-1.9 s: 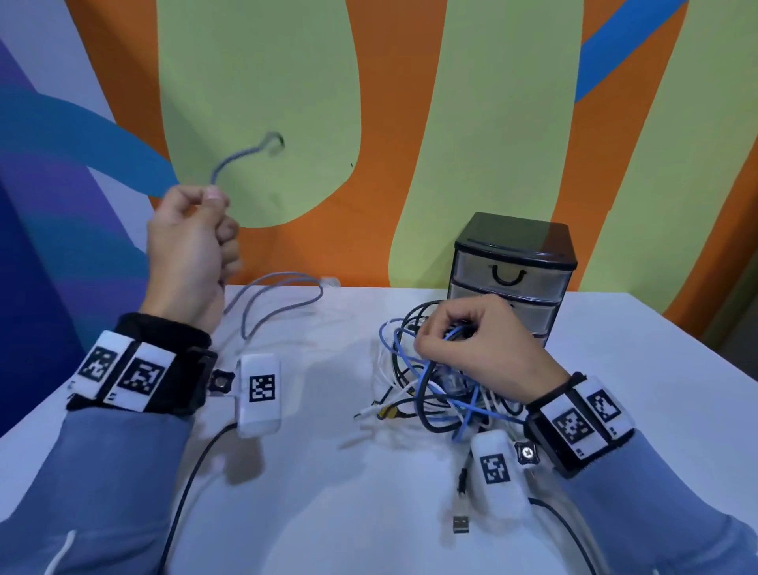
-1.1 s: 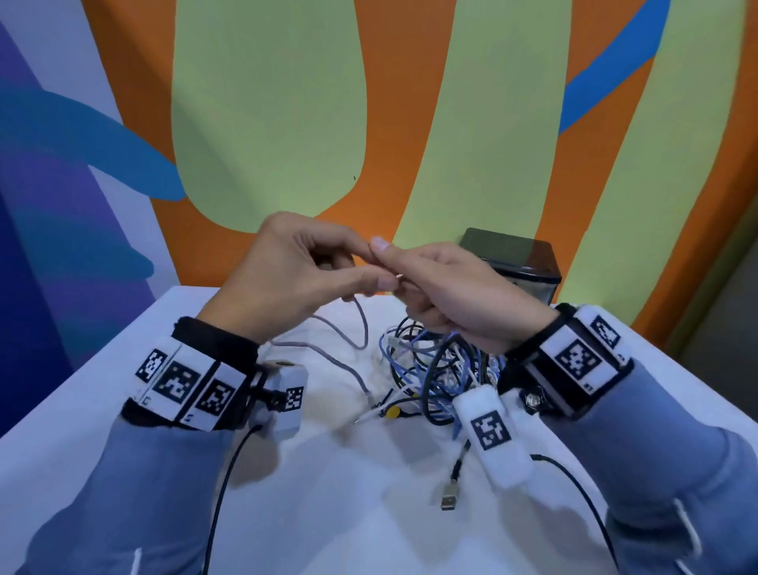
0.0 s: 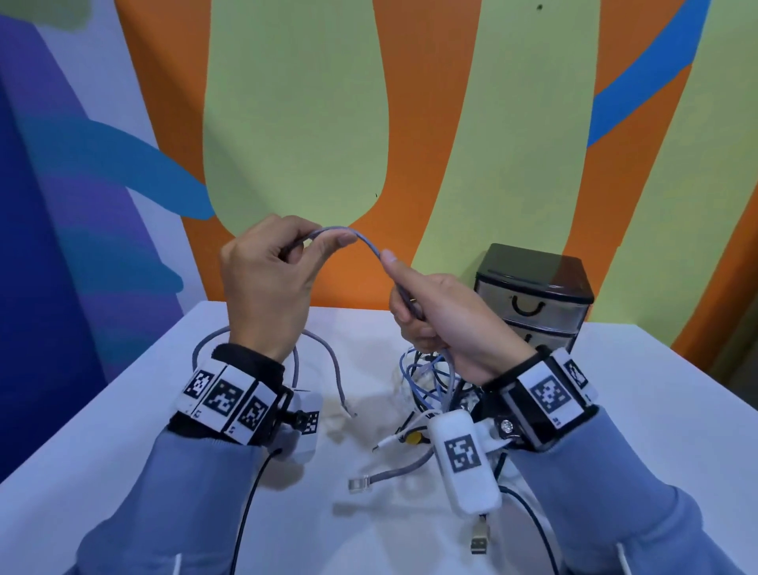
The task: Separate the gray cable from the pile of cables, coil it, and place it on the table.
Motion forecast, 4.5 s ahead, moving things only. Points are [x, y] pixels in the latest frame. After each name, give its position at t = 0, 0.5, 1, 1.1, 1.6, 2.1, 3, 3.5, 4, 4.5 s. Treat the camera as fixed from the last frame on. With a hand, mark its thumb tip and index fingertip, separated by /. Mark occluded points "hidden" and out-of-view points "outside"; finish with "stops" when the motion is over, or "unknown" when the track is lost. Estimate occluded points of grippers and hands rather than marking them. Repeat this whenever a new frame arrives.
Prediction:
gray network cable: [355, 235] [441, 262] [380, 291] [368, 283] [408, 296] [454, 327] [397, 304] [424, 303] [412, 288] [418, 300]
left hand: [347, 226]/[332, 239] [413, 344]/[425, 307] [418, 305]/[395, 303] [401, 296]/[376, 295] [364, 310]/[374, 309] [424, 342]/[439, 329] [359, 266]/[364, 259] [390, 293]/[401, 298] [406, 312]/[408, 300] [421, 317]/[432, 268]
right hand: [387, 253]/[411, 313] [464, 246]/[448, 220] [422, 282]/[398, 296] [410, 285]/[394, 322] [463, 259]/[417, 258] [475, 264]/[470, 244] [415, 291]/[445, 331] [454, 267]/[469, 308] [447, 264]/[446, 314] [450, 270]/[439, 313]

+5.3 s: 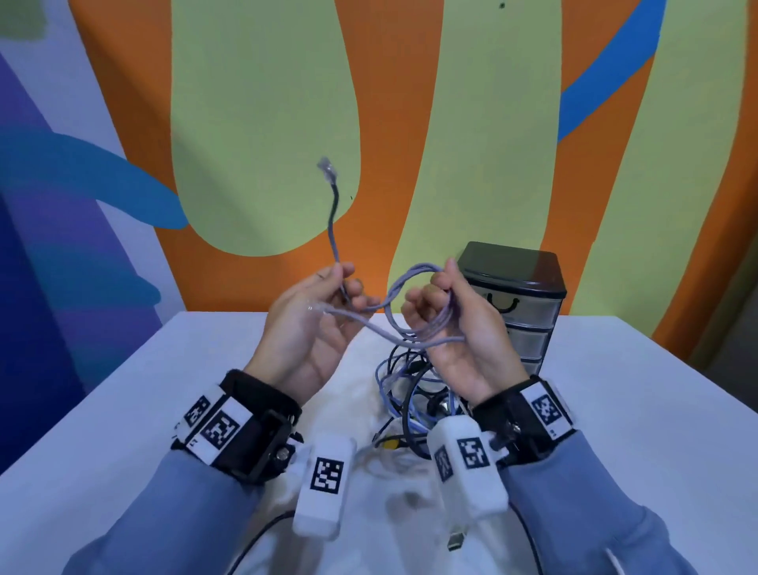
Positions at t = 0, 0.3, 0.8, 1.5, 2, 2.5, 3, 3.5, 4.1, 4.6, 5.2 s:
gray network cable: [415, 306] [421, 303] [418, 321] [387, 290] [399, 293] [365, 307] [382, 302] [388, 302] [373, 321] [366, 318] [341, 272]
left hand: [338, 267]/[351, 271] [334, 257]/[346, 260] [426, 345]/[415, 331] [386, 291]/[363, 261] [390, 292]/[375, 269] [352, 308]/[352, 316] [355, 278]/[370, 291] [360, 274]/[366, 279] [385, 311]/[375, 296] [355, 297]/[346, 300] [322, 245]/[309, 253]
right hand: [452, 262]/[442, 285] [455, 265]/[408, 262] [403, 282]/[382, 274] [430, 266]/[434, 269] [431, 266]/[418, 282] [386, 285]/[379, 323] [415, 270]/[414, 297] [420, 273]/[417, 298] [401, 279]/[373, 283] [389, 291]/[377, 273] [389, 284]/[365, 328]

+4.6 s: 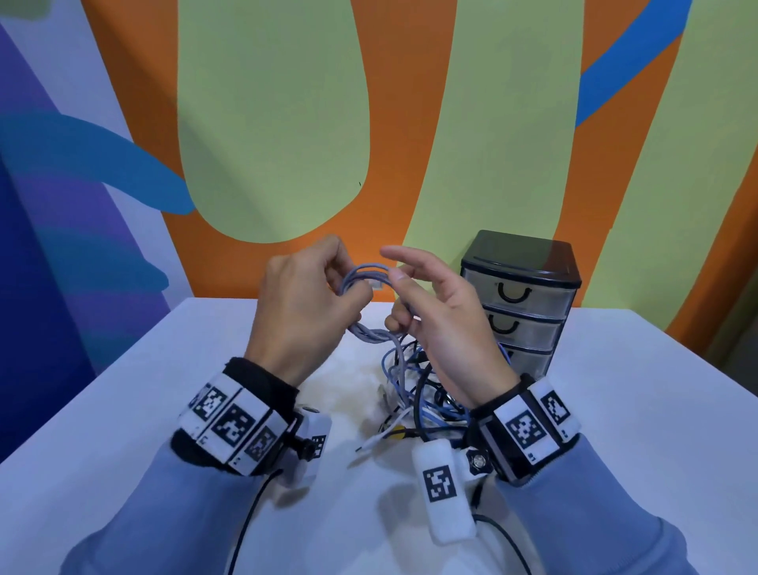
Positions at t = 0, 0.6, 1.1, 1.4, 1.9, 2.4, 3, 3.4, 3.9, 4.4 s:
gray network cable: [373, 305] [348, 257] [384, 293] [386, 287] [381, 291] [396, 314] [419, 308] [392, 307] [386, 322] [367, 308]
left hand: [362, 284]/[353, 286] [329, 229]/[315, 237] [371, 264]/[364, 265] [370, 261]/[364, 259] [377, 285]/[384, 301] [382, 328]/[379, 347] [362, 325]/[370, 341] [345, 270]/[356, 277] [375, 276]/[379, 271] [358, 261]/[363, 258]
right hand: [397, 277]/[385, 259] [398, 270]/[372, 315] [386, 300]/[381, 303] [392, 287]/[377, 290] [371, 305]/[368, 305] [370, 356]/[398, 240] [385, 314]/[399, 278] [419, 263]/[397, 268] [397, 277]/[394, 285] [397, 274]/[378, 270]

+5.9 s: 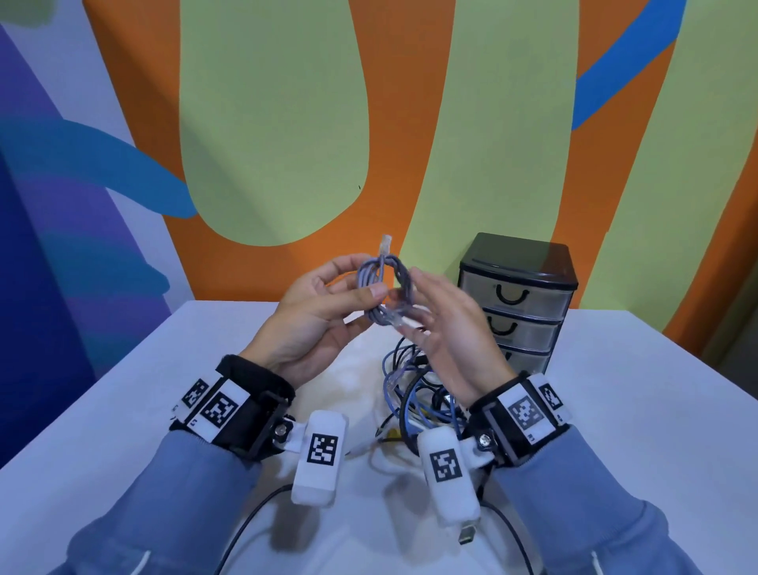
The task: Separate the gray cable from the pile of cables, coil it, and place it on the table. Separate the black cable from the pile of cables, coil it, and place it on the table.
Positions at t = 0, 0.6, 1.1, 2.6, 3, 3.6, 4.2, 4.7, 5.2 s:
gray network cable: [386, 289] [388, 292] [398, 283] [241, 319] [248, 322] stops
thick black cable: [407, 405] [407, 405] [407, 405] [415, 397] [419, 311] [384, 260] [375, 231] [366, 238] [307, 271]
tangled pile of cables: [424, 394] [424, 394] [424, 394] [430, 388] [422, 374] [411, 370] [396, 383] [396, 383] [383, 389]
left hand: [382, 294]/[372, 260] [387, 298]/[385, 274] [379, 277]/[375, 273] [257, 290]/[244, 281] [418, 319]/[402, 340] [368, 253]/[370, 267] [313, 240]/[311, 241] [339, 246]/[344, 267] [278, 226]/[296, 233]
right hand: [413, 276]/[399, 274] [413, 272]/[397, 257] [407, 275]/[410, 262] [412, 364]/[403, 358] [415, 309]/[416, 304] [403, 329]/[394, 304] [437, 277]/[428, 268] [393, 305]/[405, 261] [331, 420]/[317, 373]

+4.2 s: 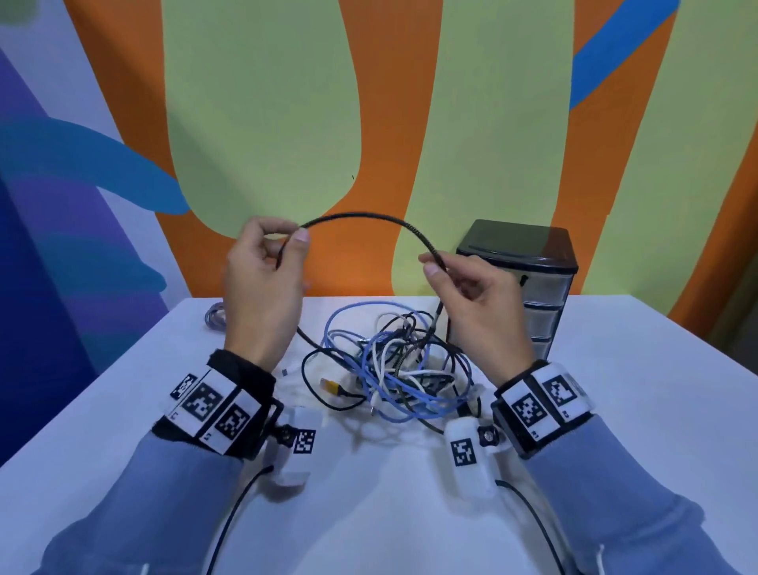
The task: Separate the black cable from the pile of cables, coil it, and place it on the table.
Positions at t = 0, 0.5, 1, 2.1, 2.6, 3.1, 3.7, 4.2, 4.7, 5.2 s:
thick black cable: [361, 216] [353, 220] [294, 258] [355, 247] [402, 226] [394, 288] [278, 243] [327, 252] [378, 326] [372, 286]
tangled pile of cables: [391, 362] [391, 362] [376, 379] [429, 336] [438, 342] [425, 360] [428, 347] [431, 339] [414, 357] [399, 355]
left hand: [302, 230]/[300, 231] [329, 236]/[335, 257] [265, 217]/[283, 222] [265, 249]/[269, 242] [346, 283]/[342, 323] [382, 281]/[387, 292] [149, 191]/[174, 216] [279, 245]/[293, 227] [388, 324]/[383, 326] [355, 263]/[342, 281]
right hand: [432, 265]/[422, 255] [386, 294]/[398, 249] [326, 413]/[311, 366] [428, 258]/[415, 284] [453, 244]/[439, 274] [402, 294]/[394, 310] [437, 333]/[411, 303] [465, 303]/[443, 286] [446, 308]/[427, 307] [402, 347]/[403, 312]

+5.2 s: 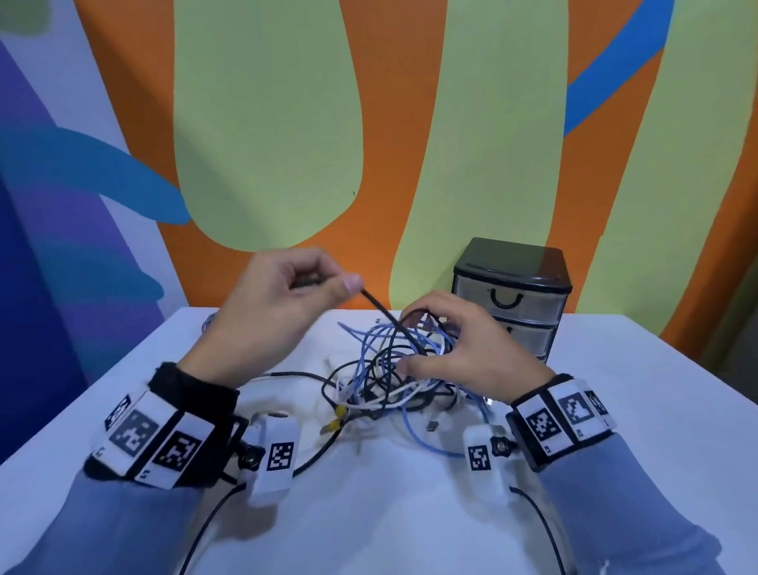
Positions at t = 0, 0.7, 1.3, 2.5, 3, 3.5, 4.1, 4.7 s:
thick black cable: [373, 302] [313, 282] [375, 392] [352, 277] [357, 262] [345, 205] [393, 309] [388, 270]
tangled pile of cables: [397, 370] [402, 376] [382, 383] [377, 400] stops
left hand: [357, 278]/[343, 295] [237, 229]/[250, 254] [371, 292]/[373, 301] [350, 265]/[346, 269] [320, 273]/[320, 285] [308, 238]/[318, 238] [395, 328]/[377, 342] [346, 267]/[356, 292]
right hand: [399, 363]/[401, 327] [434, 360]/[404, 317] [388, 368]/[397, 326] [426, 360]/[391, 255] [409, 243]/[427, 278] [384, 202]/[349, 219] [395, 249]/[372, 241] [404, 247]/[355, 237]

